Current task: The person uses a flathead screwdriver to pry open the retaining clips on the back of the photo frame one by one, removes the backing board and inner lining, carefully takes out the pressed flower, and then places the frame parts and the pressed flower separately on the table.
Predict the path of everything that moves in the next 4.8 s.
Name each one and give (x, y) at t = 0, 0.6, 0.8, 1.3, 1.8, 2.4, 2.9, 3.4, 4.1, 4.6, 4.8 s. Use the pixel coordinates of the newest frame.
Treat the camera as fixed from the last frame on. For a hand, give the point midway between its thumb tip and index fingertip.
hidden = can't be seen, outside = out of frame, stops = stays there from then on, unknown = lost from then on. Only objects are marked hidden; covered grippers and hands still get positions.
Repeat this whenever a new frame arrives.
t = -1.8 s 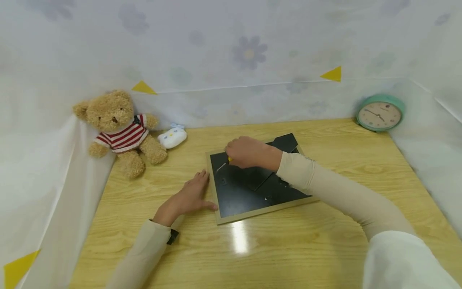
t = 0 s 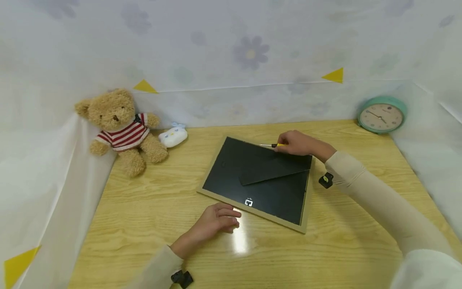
yellow-handled flathead screwdriver: (278, 145) (291, 160) (295, 165) (294, 179) (288, 173) (245, 173) (242, 174) (243, 173) (241, 174) (236, 175) (234, 175)
left hand: (238, 214) (225, 199) (223, 196) (218, 180) (221, 187) (222, 192) unknown
right hand: (279, 150) (293, 165) (296, 170) (295, 184) (286, 178) (248, 178) (244, 178) (244, 178) (241, 178) stops

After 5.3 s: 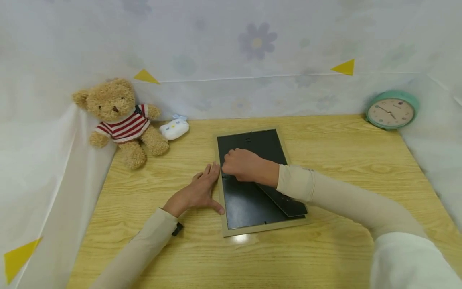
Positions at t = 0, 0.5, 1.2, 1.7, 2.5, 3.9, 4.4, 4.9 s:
yellow-handled flathead screwdriver: hidden hidden hidden (244, 152) (262, 130) (298, 132) (313, 144) (319, 156)
wooden photo frame: (258, 180) (258, 180) (258, 180) (258, 180) (260, 180) (262, 176) (263, 171) (266, 171)
black backing board with stand: (258, 178) (258, 178) (258, 178) (258, 178) (260, 178) (262, 173) (263, 170) (266, 169)
right hand: (233, 171) (216, 176) (221, 171) (244, 157) (265, 136) (298, 137) (313, 150) (318, 161)

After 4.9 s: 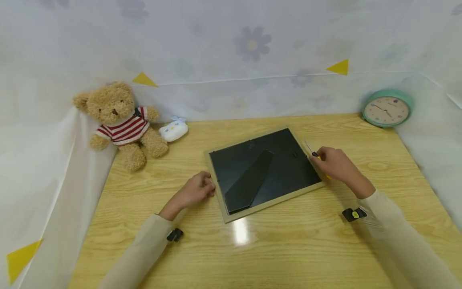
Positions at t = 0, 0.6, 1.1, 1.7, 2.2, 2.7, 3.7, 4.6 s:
yellow-handled flathead screwdriver: (316, 155) (314, 151) (251, 159) (238, 166) (237, 168) (233, 169) (217, 172) hidden
left hand: (215, 180) (217, 175) (218, 178) (218, 178) (217, 177) (218, 178) (218, 178) (221, 192)
right hand: (315, 160) (310, 157) (253, 162) (239, 169) (237, 171) (235, 171) (226, 170) (203, 173)

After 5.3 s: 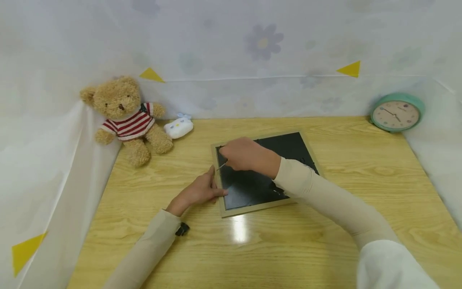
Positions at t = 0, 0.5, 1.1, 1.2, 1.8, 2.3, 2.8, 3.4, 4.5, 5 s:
yellow-handled flathead screwdriver: (227, 163) (289, 134) (329, 128) (329, 128) (327, 129) (325, 123) (326, 124) stops
wooden photo frame: (269, 171) (269, 171) (269, 171) (269, 171) (269, 171) (269, 171) (269, 171) (270, 173) (265, 183) (267, 182)
black backing board with stand: (269, 169) (269, 169) (269, 169) (269, 169) (269, 169) (269, 169) (269, 169) (270, 171) (265, 182) (266, 181)
left hand: (222, 177) (217, 163) (221, 148) (221, 148) (221, 147) (221, 147) (221, 146) (225, 146) (219, 197) (224, 218)
right hand: (230, 163) (289, 136) (329, 130) (329, 130) (327, 131) (324, 124) (325, 129) (333, 196) (315, 152) (292, 136)

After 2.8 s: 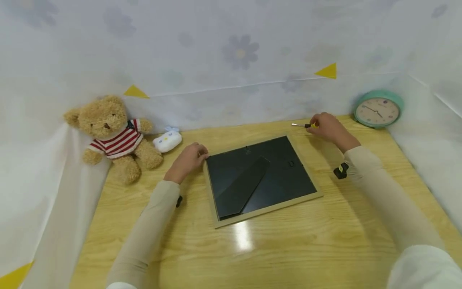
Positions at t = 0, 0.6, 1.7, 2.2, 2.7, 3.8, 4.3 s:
wooden photo frame: (261, 177) (260, 178) (254, 189) stops
black backing board with stand: (261, 176) (259, 176) (255, 187) stops
left hand: (210, 155) (214, 155) (210, 206) (217, 227) (217, 202) (219, 165) (219, 165)
right hand: (311, 130) (322, 196) (302, 154) (279, 139) (271, 149) (252, 176) (253, 176)

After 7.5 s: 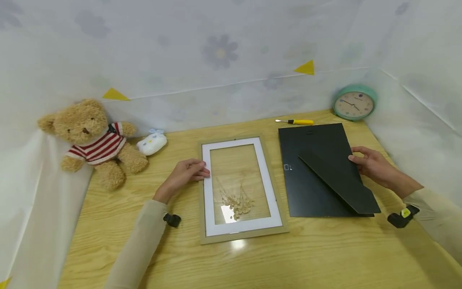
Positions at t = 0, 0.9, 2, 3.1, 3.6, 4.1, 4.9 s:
black backing board with stand: (323, 169) (317, 160) (311, 157) stops
dried pressed flower sprig: (245, 201) (245, 201) (245, 201) (245, 201) (245, 199) (246, 195) (276, 194)
left hand: (207, 164) (207, 164) (206, 175) stops
right hand: (350, 154) (339, 146) (334, 145) (248, 182) (246, 185) (247, 182) (283, 172)

